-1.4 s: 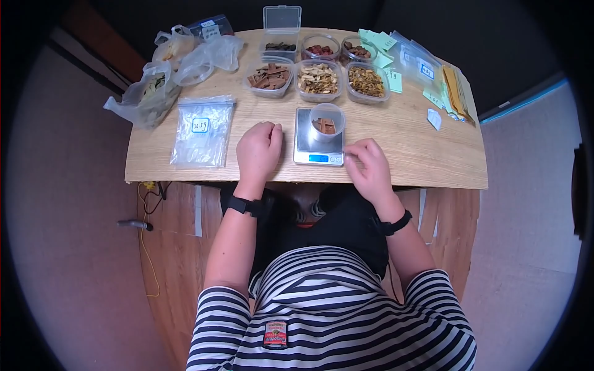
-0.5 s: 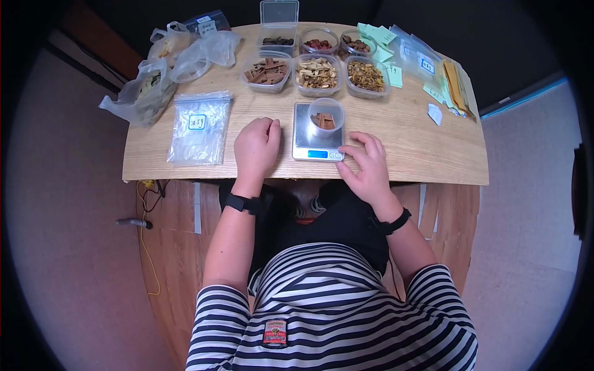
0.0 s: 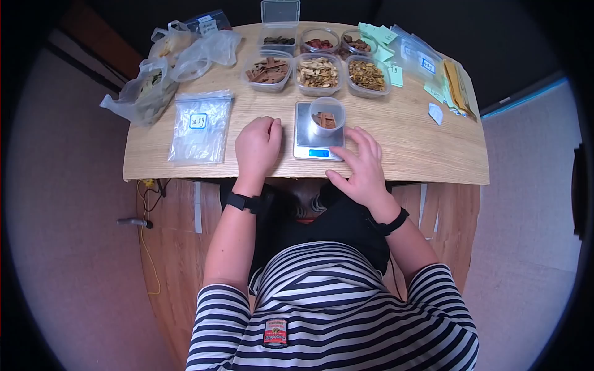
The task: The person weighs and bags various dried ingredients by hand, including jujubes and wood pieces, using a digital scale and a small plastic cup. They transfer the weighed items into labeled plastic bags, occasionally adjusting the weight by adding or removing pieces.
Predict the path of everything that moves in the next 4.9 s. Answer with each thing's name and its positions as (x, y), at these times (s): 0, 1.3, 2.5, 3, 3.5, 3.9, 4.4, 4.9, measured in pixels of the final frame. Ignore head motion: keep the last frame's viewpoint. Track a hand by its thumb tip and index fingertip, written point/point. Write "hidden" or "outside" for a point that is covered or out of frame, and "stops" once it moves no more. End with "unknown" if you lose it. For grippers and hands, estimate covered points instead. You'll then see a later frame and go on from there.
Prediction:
small clear plastic cup: (327, 116) (327, 116) (327, 116) (327, 116) (327, 116) (327, 116) (327, 115) (317, 105)
bunch of brown wood pieces: (324, 120) (324, 120) (324, 120) (324, 120) (324, 120) (324, 120) (325, 119) (315, 109)
left hand: (279, 121)/(274, 128) (278, 120)/(274, 129) (279, 121)/(274, 129) (279, 121)/(274, 127) (278, 121)/(274, 128) (289, 121)/(277, 109) (333, 136)/(329, 92) (328, 126)/(314, 80)
right hand: (331, 173)/(335, 150) (292, 192)/(305, 177) (337, 174)/(345, 170) (343, 172)/(350, 171) (342, 173)/(348, 171) (342, 173)/(348, 170) (318, 195)/(326, 185) (293, 192)/(306, 173)

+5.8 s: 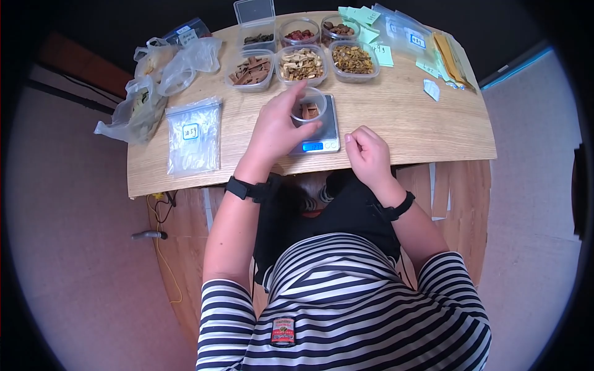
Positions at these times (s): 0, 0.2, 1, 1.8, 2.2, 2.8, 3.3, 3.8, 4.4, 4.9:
small clear plastic cup: (308, 107) (309, 109) (309, 109) (309, 109) (298, 100) (247, 109) (250, 114) stops
bunch of brown wood pieces: (308, 111) (308, 112) (308, 112) (308, 112) (301, 104) (248, 112) (252, 117) stops
left hand: (318, 124)/(302, 79) (313, 126)/(299, 80) (270, 117)/(265, 123) (283, 116)/(272, 103) (305, 122)/(291, 107) (258, 123)/(242, 121) (262, 126)/(246, 123) stops
right hand: (347, 136)/(353, 144) (346, 136)/(352, 145) (346, 136)/(352, 145) (351, 141)/(349, 145) (292, 185)/(301, 170) (314, 177)/(321, 172) (288, 182)/(299, 169) (314, 184)/(324, 176) (327, 170)/(339, 164) (306, 186)/(317, 177)

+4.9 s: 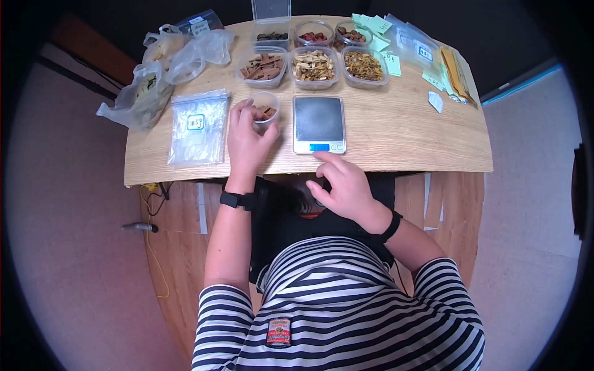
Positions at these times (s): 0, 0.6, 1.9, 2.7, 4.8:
small clear plastic cup: (263, 109) (263, 109) (263, 110) (263, 107) (320, 112)
bunch of brown wood pieces: (265, 112) (264, 113) (264, 113) (265, 111) (318, 117)
left hand: (273, 122)/(259, 117) (275, 123)/(260, 116) (273, 123)/(259, 117) (276, 122)/(262, 115) (271, 118)/(266, 127)
right hand: (311, 185)/(323, 177) (294, 186)/(307, 175) (355, 132)/(359, 141) stops

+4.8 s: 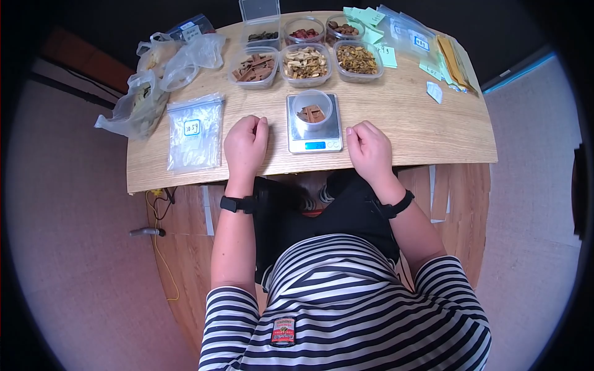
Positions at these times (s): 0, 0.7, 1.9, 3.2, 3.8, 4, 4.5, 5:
small clear plastic cup: (312, 110) (312, 110) (312, 110) (312, 110) (312, 110) (312, 110) (312, 110) (300, 117)
bunch of brown wood pieces: (311, 114) (311, 114) (311, 114) (311, 114) (311, 114) (311, 114) (311, 114) (297, 117)
left hand: (264, 119)/(260, 129) (262, 121)/(260, 129) (261, 119)/(258, 129) (262, 119)/(258, 129) (263, 119)/(259, 129) (263, 119)/(259, 129) (274, 124)/(264, 117) (300, 127)/(281, 93)
right hand: (348, 130)/(355, 138) (348, 129)/(354, 138) (316, 109)/(306, 108) (268, 51)/(275, 47) (327, 94)/(330, 91) (321, 104)/(324, 100) (321, 105)/(323, 103) (301, 126)/(304, 113)

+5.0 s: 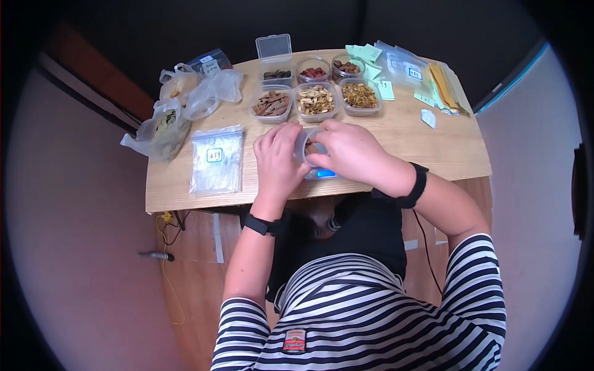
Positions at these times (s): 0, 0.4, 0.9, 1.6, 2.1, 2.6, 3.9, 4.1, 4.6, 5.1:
small clear plastic cup: (314, 147) (294, 143) (286, 142) (284, 144) (287, 144) (288, 145) (318, 140) stops
bunch of brown wood pieces: (312, 147) (293, 140) (281, 94) (272, 102) stops
left hand: (314, 156)/(298, 127) (305, 154)/(281, 127) (299, 152)/(275, 132) (300, 154)/(275, 132) (304, 157)/(278, 133) (303, 158)/(280, 133) (324, 159)/(311, 130) (324, 159)/(311, 129) (320, 164)/(301, 130) (303, 154)/(289, 134)
right hand: (316, 155)/(318, 144) (308, 144)/(309, 138) (292, 97)/(295, 95) (290, 94)/(291, 91) (304, 107)/(305, 103) (279, 98)/(282, 97) (308, 74)/(309, 74) (308, 74)/(309, 74) (306, 75)/(309, 73) (315, 84)/(311, 82)

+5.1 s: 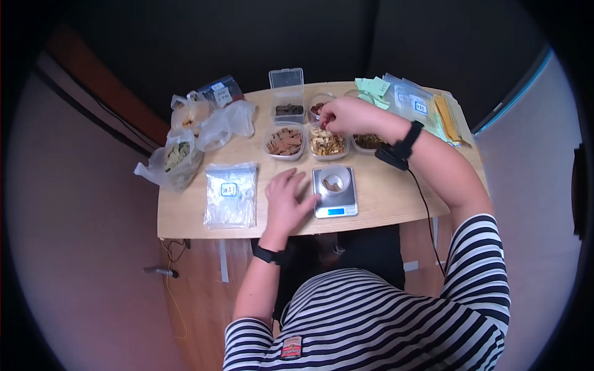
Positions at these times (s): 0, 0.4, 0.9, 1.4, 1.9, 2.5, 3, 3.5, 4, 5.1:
bunch of red jujubes: (325, 122) (332, 176) (333, 182) stops
left hand: (315, 195)/(303, 175) (294, 186)/(289, 187) (293, 188)/(289, 188) (293, 188)/(290, 188) (293, 188)/(289, 188) (291, 188)/(288, 188) (291, 189)/(288, 189) (332, 199)/(313, 161) (340, 196)/(327, 153) (292, 189)/(290, 190)
right hand: (329, 128)/(325, 124) (337, 177)/(335, 173) (335, 171)/(343, 166) (361, 164)/(361, 161) (351, 175)/(349, 169) (331, 112)/(333, 104) (367, 159)/(366, 161) (346, 177)/(345, 170) (336, 181)/(338, 174) (362, 141)/(364, 141)

